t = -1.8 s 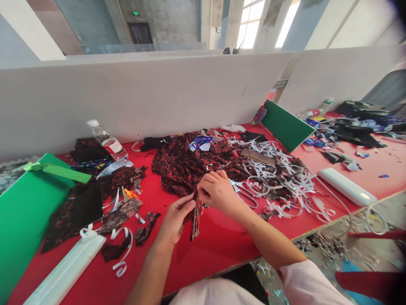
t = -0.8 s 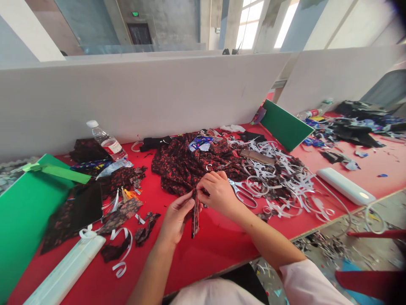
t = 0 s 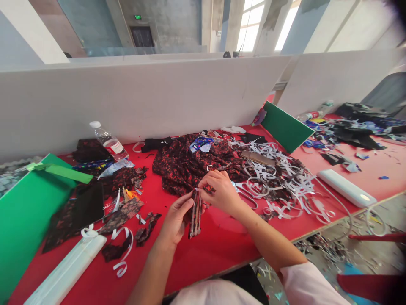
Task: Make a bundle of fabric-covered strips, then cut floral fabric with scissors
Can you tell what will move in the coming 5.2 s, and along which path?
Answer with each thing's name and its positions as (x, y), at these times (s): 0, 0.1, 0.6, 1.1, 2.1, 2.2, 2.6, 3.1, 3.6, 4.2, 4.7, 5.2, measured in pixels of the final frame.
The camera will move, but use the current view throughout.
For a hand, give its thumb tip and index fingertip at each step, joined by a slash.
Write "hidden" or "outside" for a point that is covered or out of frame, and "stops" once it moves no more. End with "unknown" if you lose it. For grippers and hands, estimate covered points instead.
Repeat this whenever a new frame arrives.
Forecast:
bundle of fabric-covered strips: (195, 213) (195, 214) (196, 216) (197, 217) (187, 217) (190, 222) (202, 240) (240, 237) (187, 229) (182, 231) stops
floral fabric piece: (122, 215) (122, 215) (122, 215) (122, 215) (122, 215) (122, 215) (122, 215) (122, 215) (122, 215) (122, 215) (130, 207) (152, 209)
left hand: (194, 201)/(195, 192) (193, 200)/(195, 192) (196, 201)/(195, 193) (197, 203)/(197, 195) (188, 199)/(202, 201) (191, 202)/(205, 203) (200, 219)/(206, 214) (179, 209)/(184, 210) (135, 221)/(139, 217) (110, 228)/(113, 221) (124, 216)/(126, 219) (142, 200)/(143, 201)
right hand: (202, 188)/(201, 190) (201, 190)/(200, 191) (202, 190)/(202, 192) (204, 193)/(204, 195) (291, 230)/(304, 243) (314, 240)/(315, 244) (245, 252)/(234, 220) (254, 241)/(240, 212) (201, 233)/(193, 211) (208, 188)/(206, 190) (212, 189)/(208, 188) (174, 213)/(174, 181)

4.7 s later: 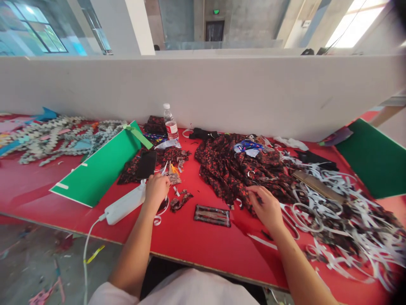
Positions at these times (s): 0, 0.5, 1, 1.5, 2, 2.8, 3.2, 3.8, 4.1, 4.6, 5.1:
floral fabric piece: (173, 178) (192, 186) (199, 188) (214, 202) (212, 210) (212, 213) (212, 214) (211, 214) (207, 210) (215, 216) (209, 210)
left hand: (168, 182)/(168, 186) (188, 176)/(188, 177) (197, 184)/(198, 179) (201, 188)/(201, 188) (203, 198)/(200, 186) (201, 212)/(205, 204) (201, 212)/(205, 204) (201, 209)/(198, 197) (228, 244)/(223, 214) (215, 237)/(206, 209) (206, 234)/(207, 210)
right hand: (250, 193)/(246, 191) (213, 198)/(218, 171) (208, 173)/(208, 180) (234, 203)/(229, 193) (230, 215)/(227, 209) (226, 219)/(224, 210) (226, 220)/(225, 210) (226, 221)/(225, 211) (227, 220)/(225, 210) (235, 219)/(234, 208) (199, 241)/(208, 208)

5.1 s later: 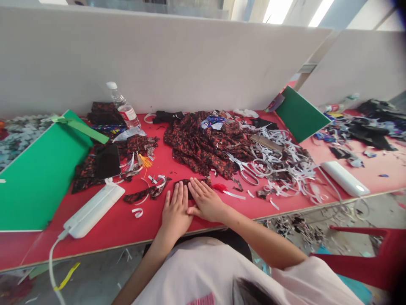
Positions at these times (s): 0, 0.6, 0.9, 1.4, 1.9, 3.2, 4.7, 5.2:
floral fabric piece: (189, 186) (190, 193) (190, 193) (198, 191) (195, 186) (196, 190) (191, 178) (188, 178)
white-handled scissors: (242, 167) (242, 167) (242, 167) (242, 167) (242, 167) (246, 164) (211, 158) (215, 157)
left hand: (191, 207)/(187, 187) (182, 196)/(186, 193) (181, 202)/(186, 197) (174, 186)/(191, 166) (198, 178)/(199, 176) (203, 177)/(203, 175) (196, 163)/(197, 163) (193, 165)/(194, 165)
right hand: (186, 215)/(188, 185) (201, 194)/(195, 189) (202, 196)/(195, 190) (214, 199)/(203, 200) (206, 178)/(202, 168) (255, 171)/(254, 168) (198, 165)/(206, 157) (208, 165)/(207, 159)

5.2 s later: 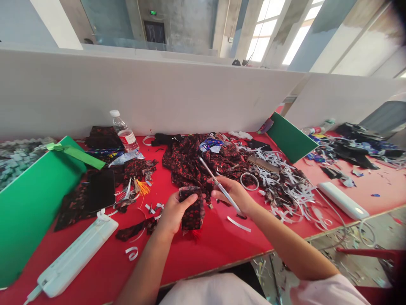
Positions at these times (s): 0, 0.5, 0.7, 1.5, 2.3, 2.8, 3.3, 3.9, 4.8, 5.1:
white-handled scissors: (218, 184) (218, 200) (219, 198) (225, 204) stops
left hand: (197, 195)/(198, 193) (200, 197)/(198, 193) (198, 196)/(197, 196) (199, 201)/(200, 201) (199, 204)/(201, 202) (201, 205)/(202, 204) (202, 206)/(203, 203) stops
right hand: (212, 195)/(211, 186) (218, 220)/(217, 196) (219, 217)/(217, 196) (230, 226)/(226, 206) (231, 226)/(227, 208) (231, 226)/(230, 211) (231, 226)/(228, 209) (232, 226)/(232, 214) stops

